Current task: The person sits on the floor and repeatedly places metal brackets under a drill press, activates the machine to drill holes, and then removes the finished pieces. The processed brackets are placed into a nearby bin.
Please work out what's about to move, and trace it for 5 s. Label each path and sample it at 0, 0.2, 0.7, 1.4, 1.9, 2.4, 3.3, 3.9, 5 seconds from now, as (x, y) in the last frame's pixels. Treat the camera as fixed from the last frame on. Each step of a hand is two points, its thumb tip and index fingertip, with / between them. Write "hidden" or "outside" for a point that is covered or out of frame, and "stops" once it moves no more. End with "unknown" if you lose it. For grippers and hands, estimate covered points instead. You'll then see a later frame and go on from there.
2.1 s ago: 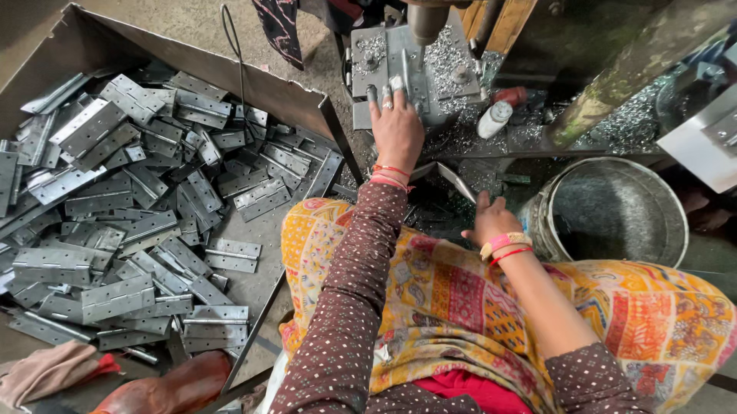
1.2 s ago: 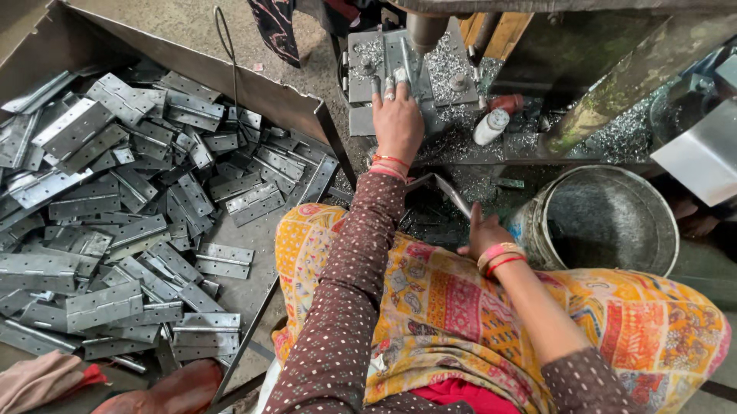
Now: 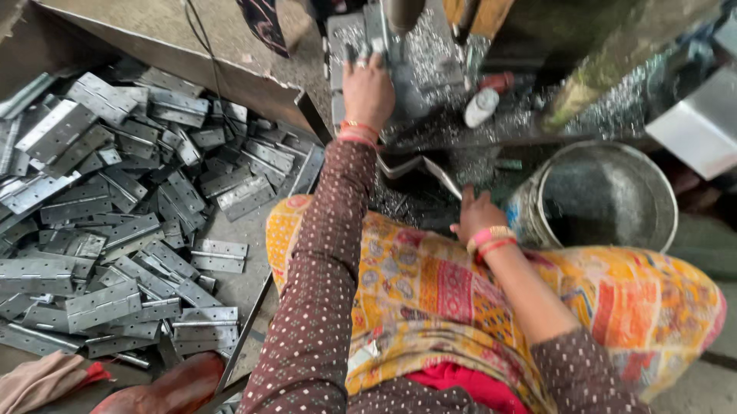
bent metal drill press lever: (434, 169) (429, 169) (428, 175) (435, 155) (433, 157) (432, 161) (437, 163) (435, 167) (452, 143)
steel hinge with holes: (383, 29) (381, 45) (379, 42) (404, 82) (388, 96) (392, 71) (392, 53) (386, 39) (391, 27)
steel hinge with holes: (246, 198) (246, 198) (246, 198) (246, 198) (246, 198) (246, 198) (246, 198) (246, 198) (261, 179)
left hand: (387, 75)/(383, 75) (383, 87)/(380, 91) (379, 82)/(378, 83) (400, 105)/(395, 97) (397, 123)/(383, 104) (391, 122)/(386, 110) (401, 95)/(398, 95) (393, 82)/(390, 88) (237, 189)/(227, 162)
right hand: (450, 228)/(471, 186) (448, 226)/(468, 180) (447, 238)/(464, 190) (457, 189)/(474, 154) (454, 193)/(469, 160) (452, 227)/(470, 180) (460, 220)/(481, 185) (457, 228)/(479, 192) (485, 190)/(500, 169)

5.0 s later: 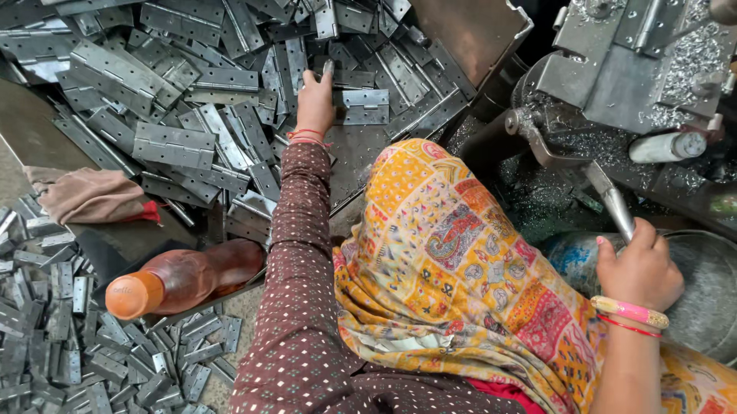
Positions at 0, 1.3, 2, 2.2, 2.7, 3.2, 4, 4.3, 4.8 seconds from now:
bent metal drill press lever: (597, 176) (586, 196) (579, 191) (596, 188) (588, 186) (568, 195) (576, 189) (563, 197) (559, 193)
steel hinge with holes: (360, 107) (659, 112) (678, 109) (667, 83) (657, 85) (675, 70) (666, 34) (667, 26) (684, 18)
left hand: (323, 101)/(327, 66) (578, 132)/(581, 103) (595, 135)/(592, 111) (591, 116)/(577, 113) (585, 123)/(571, 120) (590, 111)/(582, 102) (584, 79)/(572, 85) (580, 70)/(574, 70) (578, 74)/(571, 76)
right hand: (603, 243)/(637, 233) (585, 248)/(614, 240) (565, 260)/(611, 237) (587, 249)/(628, 238) (581, 248)/(619, 237) (549, 270)/(595, 240) (562, 262)/(608, 237) (547, 271)/(597, 235) (533, 271)/(584, 233)

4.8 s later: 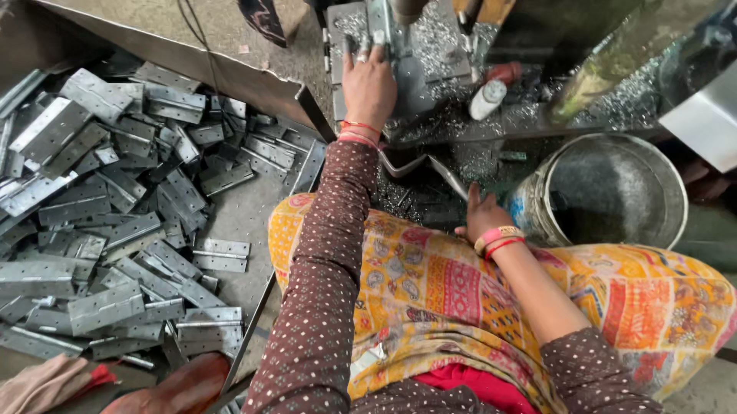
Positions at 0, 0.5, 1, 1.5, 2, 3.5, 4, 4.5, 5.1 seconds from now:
bent metal drill press lever: (438, 166) (444, 157) (445, 153) (440, 153) (436, 169) (441, 168) (448, 150) (452, 145) (446, 153)
steel hinge with holes: (386, 23) (419, 113) (385, 90) (402, 85) (398, 82) (392, 26) (398, 40) stops
steel hinge with holes: (228, 177) (228, 177) (228, 177) (228, 177) (228, 177) (228, 177) (228, 177) (241, 174) (291, 76)
left hand: (384, 79)/(385, 82) (415, 144)/(413, 129) (400, 102)/(399, 87) (405, 120)/(396, 102) (401, 117)/(393, 102) (392, 77)/(391, 79) (303, 128)/(289, 106) (243, 181)/(247, 169) (301, 111)/(304, 82)
right hand: (454, 237)/(475, 187) (466, 191)/(485, 153) (467, 190)/(485, 154) (468, 191)/(479, 160) (455, 236)/(478, 189) (462, 228)/(482, 184) (478, 195)/(495, 167) (492, 190)/(505, 170) (479, 195)/(490, 170)

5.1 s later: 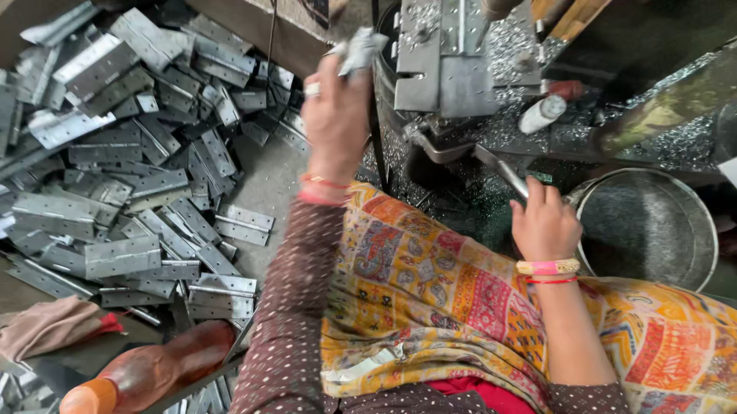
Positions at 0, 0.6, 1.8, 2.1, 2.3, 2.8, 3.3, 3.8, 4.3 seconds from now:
bent metal drill press lever: (486, 156) (480, 166) (475, 168) (472, 171) (472, 170) (475, 175) (471, 174) (472, 167) (479, 159)
steel hinge with holes: (358, 53) (470, 101) (459, 58) (464, 57) (463, 48) (465, 39) (455, 24) (455, 24) (475, 63)
left hand: (349, 91)/(359, 61) (459, 134)/(443, 122) (452, 100)/(446, 98) (449, 105)/(443, 102) (453, 102)/(444, 104) (457, 89)/(450, 94) (441, 74)/(437, 80) (440, 78)/(436, 82) (469, 120)/(457, 114)
right hand: (513, 203)/(530, 179) (503, 210)/(519, 187) (487, 233)/(516, 192) (482, 244)/(511, 196) (482, 242)/(510, 197) (485, 244)/(514, 200) (494, 234)/(512, 194) (487, 235)/(515, 201) (497, 209)/(519, 185)

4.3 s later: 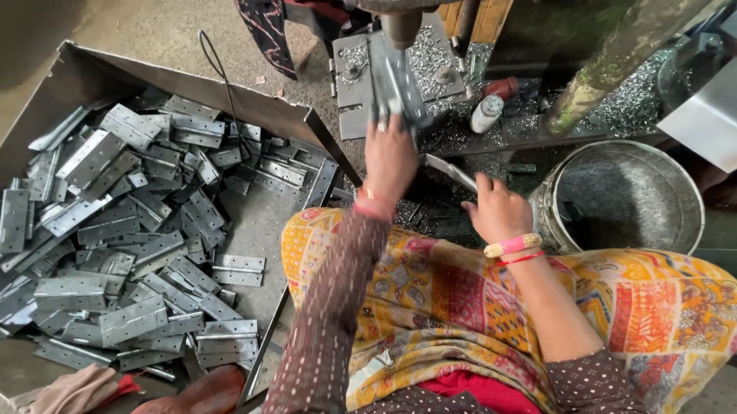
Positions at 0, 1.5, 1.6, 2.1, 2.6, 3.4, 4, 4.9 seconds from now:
bent metal drill press lever: (438, 163) (440, 171) (438, 172) (442, 180) (444, 173) (443, 170) (452, 163) (452, 164)
steel hinge with holes: (395, 83) (393, 86) (392, 89) (391, 78) (391, 52) (387, 51) (395, 52) (395, 52)
left hand: (415, 131)/(406, 127) (398, 131)/(392, 119) (396, 128)/(392, 116) (396, 127)/(394, 121) (399, 112)/(398, 111) (398, 91)/(392, 96) (278, 141)/(282, 128) (283, 163)/(292, 151)
right hand: (465, 208)/(480, 182) (461, 234)/(479, 197) (461, 233)/(480, 197) (464, 244)/(482, 196) (462, 234)/(481, 190) (471, 228)/(491, 190) (479, 214)/(498, 184) (481, 208)/(497, 183)

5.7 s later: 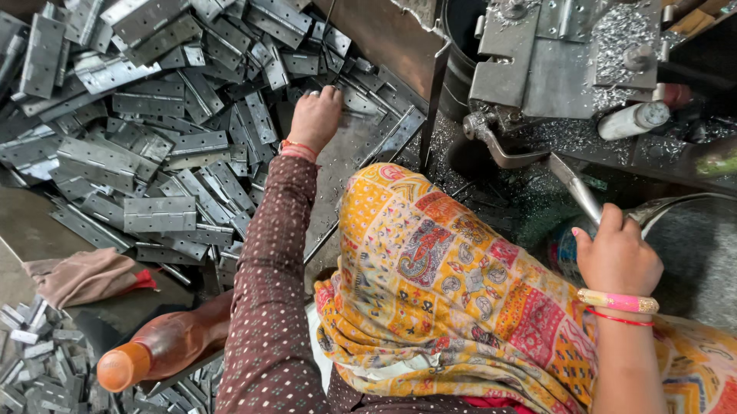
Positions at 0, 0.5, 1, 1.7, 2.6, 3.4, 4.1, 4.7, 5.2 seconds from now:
bent metal drill press lever: (561, 169) (560, 177) (564, 180) (548, 183) (540, 196) (545, 194) (552, 174) (550, 180) (554, 181)
steel hinge with holes: (356, 102) (433, 49) (572, 99) (585, 100) (574, 97) (585, 72) (582, 24) (584, 43) (635, 139)
left hand: (335, 102)/(335, 99) (392, 71)/(393, 63) (478, 95)/(481, 60) (541, 134)/(533, 115) (536, 130)/(531, 110) (542, 111)/(539, 91) (536, 76)/(533, 71) (529, 96)/(523, 102) (563, 128)/(567, 121)
right hand: (575, 230)/(610, 220) (572, 236)/(604, 220) (573, 239)/(604, 232) (560, 246)/(594, 231) (540, 267)/(579, 228) (549, 269)/(586, 232) (561, 245)/(598, 222) (559, 243)/(596, 214) (568, 236)/(599, 220)

